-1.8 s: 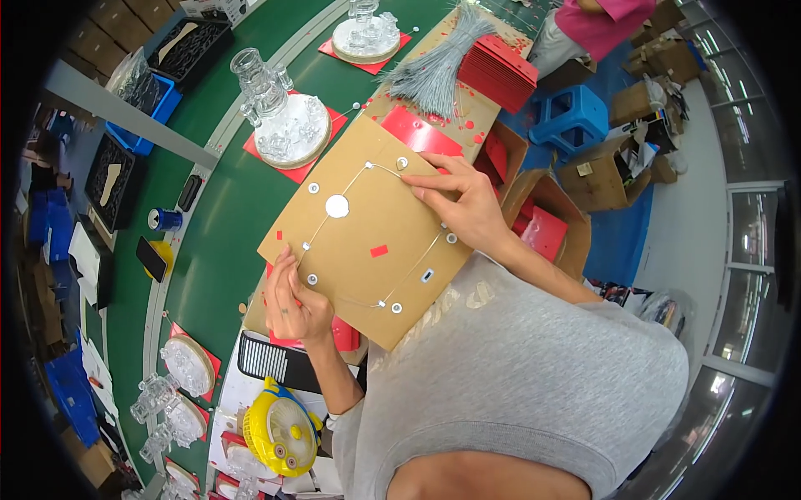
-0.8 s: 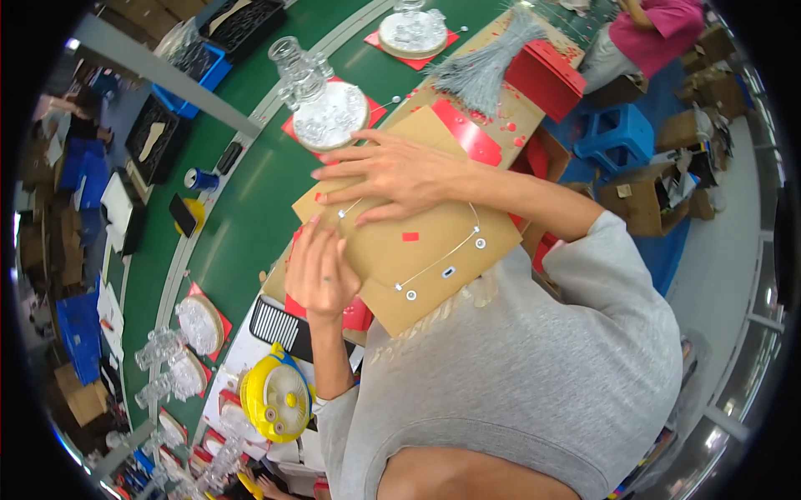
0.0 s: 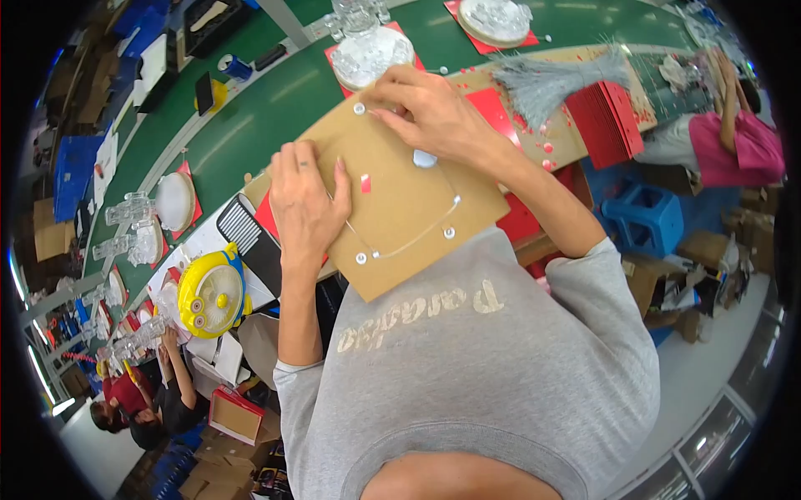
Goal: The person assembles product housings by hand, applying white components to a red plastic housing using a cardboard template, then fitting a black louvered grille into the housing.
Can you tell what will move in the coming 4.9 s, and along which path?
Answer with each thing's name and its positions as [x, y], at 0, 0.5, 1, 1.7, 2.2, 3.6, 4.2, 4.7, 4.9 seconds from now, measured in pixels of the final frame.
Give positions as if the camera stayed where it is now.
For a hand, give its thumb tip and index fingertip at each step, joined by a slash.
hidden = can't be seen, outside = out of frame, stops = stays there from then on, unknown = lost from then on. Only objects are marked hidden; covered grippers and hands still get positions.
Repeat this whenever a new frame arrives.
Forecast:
brown cardboard panel with wire tie: [390, 194] [404, 193] [412, 190] [422, 186] [425, 184] [420, 181] [422, 183] [427, 178] [424, 175]
left hand: [332, 162]/[315, 151] [341, 161]/[337, 157] [329, 164]/[327, 167] [363, 173]/[361, 167] [371, 166]/[367, 168] [375, 161]/[379, 148] [376, 168]/[371, 158] [394, 161]/[387, 152] [391, 160]/[385, 152]
right hand: [378, 114]/[380, 95] [391, 114]/[383, 107] [396, 111]/[392, 111] [400, 123]/[392, 117] [407, 138]/[394, 135] [410, 138]/[398, 137] [399, 137]/[401, 130] [391, 130]/[390, 128] [382, 128]/[382, 128]

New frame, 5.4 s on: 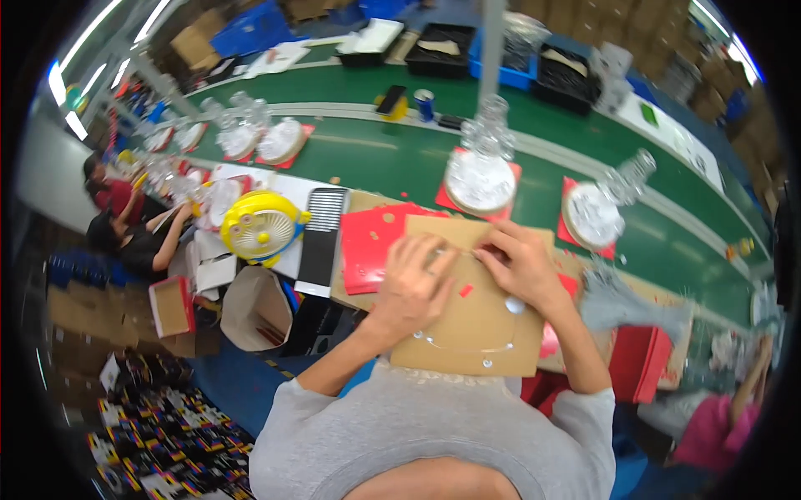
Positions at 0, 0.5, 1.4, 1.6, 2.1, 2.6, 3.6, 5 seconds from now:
brown cardboard panel with wire tie: [471, 297] [475, 298] [482, 302] [481, 302] [486, 300] [486, 300] [496, 305] [414, 179]
left hand: [449, 279]/[456, 254] [447, 279]/[462, 251] [453, 282]/[467, 253] [453, 281]/[466, 253] [457, 279]/[473, 249] [456, 277]/[473, 250] [467, 280]/[486, 253] [310, 258]/[311, 248]
right hand: [478, 255]/[483, 249] [475, 260]/[489, 257] [494, 269]/[488, 254] [500, 270]/[486, 257] [495, 258]/[497, 247] [497, 259]/[503, 248] [504, 262]/[510, 255] [428, 204]/[441, 191]

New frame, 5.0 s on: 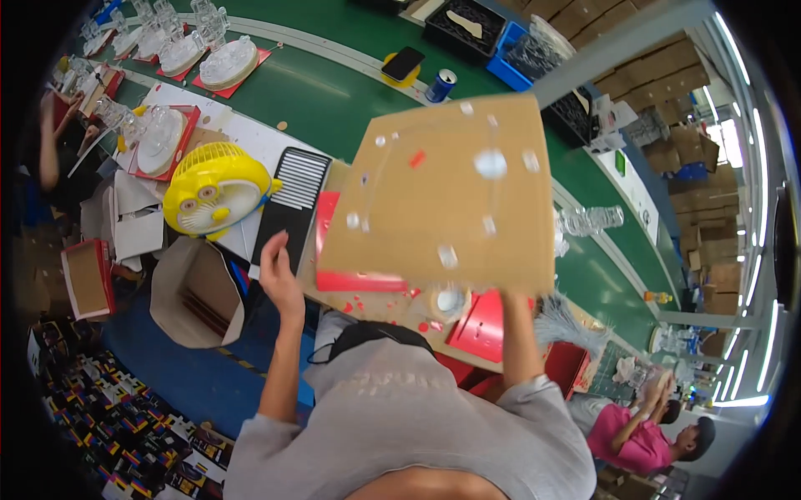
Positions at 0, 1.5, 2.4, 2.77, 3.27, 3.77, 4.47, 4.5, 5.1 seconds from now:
black foam sticker sheet with white stripes: [290, 206] [290, 206] [305, 211] [300, 216] [331, 237] [333, 290] [332, 323] [334, 326] [347, 345]
left hand: [283, 251]/[284, 237] [277, 232]/[247, 216] [291, 199]/[293, 190] [281, 215]/[294, 204] [307, 234]/[321, 225] [304, 307]/[308, 283] [310, 336]/[316, 315] [310, 339]/[317, 316] [311, 360]/[321, 346]
right hand: [457, 235]/[468, 219] [355, 316]/[367, 301] [377, 285]/[391, 279] [396, 250]/[423, 240] [391, 266]/[415, 254] [370, 306]/[393, 290] [346, 352]/[344, 349] [347, 355]/[346, 352] [344, 382]/[344, 377]

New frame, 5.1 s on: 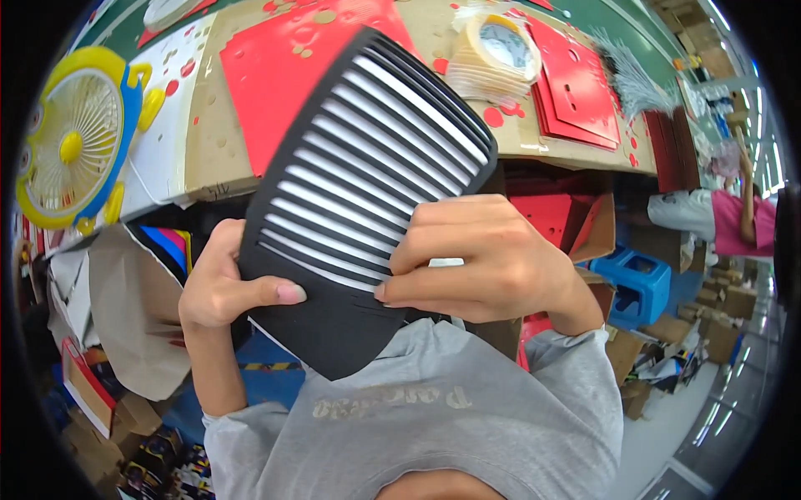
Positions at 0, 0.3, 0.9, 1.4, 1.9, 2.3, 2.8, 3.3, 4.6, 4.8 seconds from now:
black foam sticker sheet with white stripes: [360, 212] [363, 234] [323, 221] [312, 213] [322, 202] [322, 205] [325, 195] [337, 188] stops
red punched cardboard sheet: [288, 75] [288, 75] [288, 75] [288, 75] [288, 75] [288, 75] [288, 75] [288, 75] [309, 72] [301, 60]
left hand: [294, 296]/[305, 250] [325, 287]/[330, 260] [286, 252]/[281, 240] [292, 230]/[290, 216] [291, 216]/[291, 202] [295, 217]/[295, 196] [293, 211]/[296, 188] [308, 211]/[305, 183] [316, 210]/[311, 186] [313, 217]/[308, 186]
right hand: [401, 303]/[392, 288] [413, 327]/[417, 310] [286, 108]/[294, 102] [304, 24]/[302, 1] unknown

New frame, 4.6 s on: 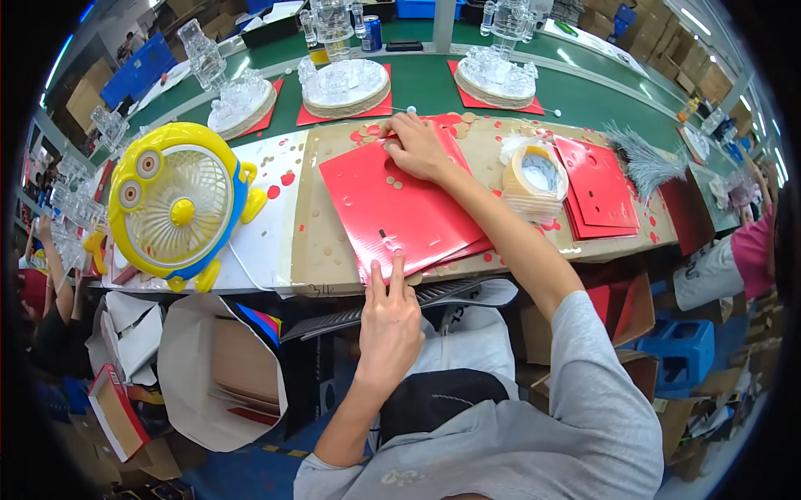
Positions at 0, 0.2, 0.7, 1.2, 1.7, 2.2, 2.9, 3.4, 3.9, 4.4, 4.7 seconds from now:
black foam sticker sheet with white stripes: [423, 297] [425, 297] [421, 300] [477, 386] [396, 363] hidden hidden hidden hidden [415, 279] [424, 286]
red punched cardboard sheet: [403, 204] [401, 197] [414, 182] [587, 162] [590, 188] [580, 194] [576, 187] [574, 189] [574, 192] [597, 198] [597, 198]
small black foam pad: [383, 232] [381, 232] [382, 233] [578, 174] [578, 197] [569, 198] [562, 197] [562, 197] [562, 197] hidden hidden
left hand: [404, 312]/[400, 293] [401, 317]/[397, 293] [383, 314]/[389, 293] [412, 385]/[429, 370] [343, 399]/[361, 391] [234, 396]/[286, 440] [349, 311]/[383, 320] [382, 276]/[411, 264] [401, 252]/[432, 225] [396, 295]/[383, 253] [390, 301]/[386, 267]
right hand: [392, 147]/[387, 134] [384, 147]/[376, 124] [383, 127]/[387, 128] [598, 90]/[598, 83] [573, 127]/[583, 140] [581, 136]/[587, 137] [608, 174]/[620, 179] [614, 176]/[623, 185] [612, 164]/[619, 169] [500, 266]/[498, 250] [471, 304]/[455, 295]

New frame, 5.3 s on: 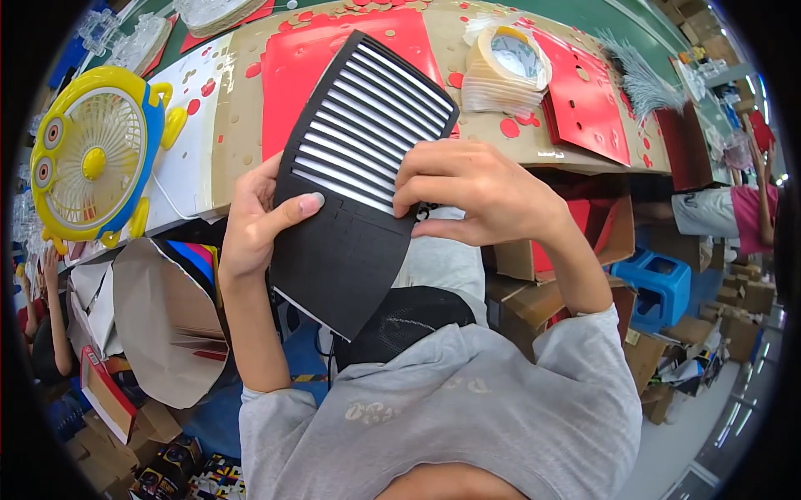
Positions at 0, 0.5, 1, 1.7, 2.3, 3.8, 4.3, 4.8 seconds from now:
black foam sticker sheet with white stripes: [357, 187] [350, 204] [345, 218] [370, 255] [337, 211] [350, 196] [360, 191] [343, 200]
red punched cardboard sheet: [307, 62] [307, 62] [307, 62] [307, 62] [307, 62] [307, 62] [335, 81] [324, 65]
left hand: [316, 201]/[321, 152] [313, 212]/[316, 161] [302, 246]/[316, 185] [342, 274]/[338, 247] [306, 223]/[305, 203] [313, 202]/[313, 170] [327, 194]/[320, 170] [307, 216]/[308, 180]
right hand: [421, 228]/[410, 203] [423, 233]/[397, 229] [403, 272]/[398, 260] [298, 93]/[314, 87] [307, 102]/[315, 100] [351, 22]/[349, 18] [361, 18]/[355, 11] outside

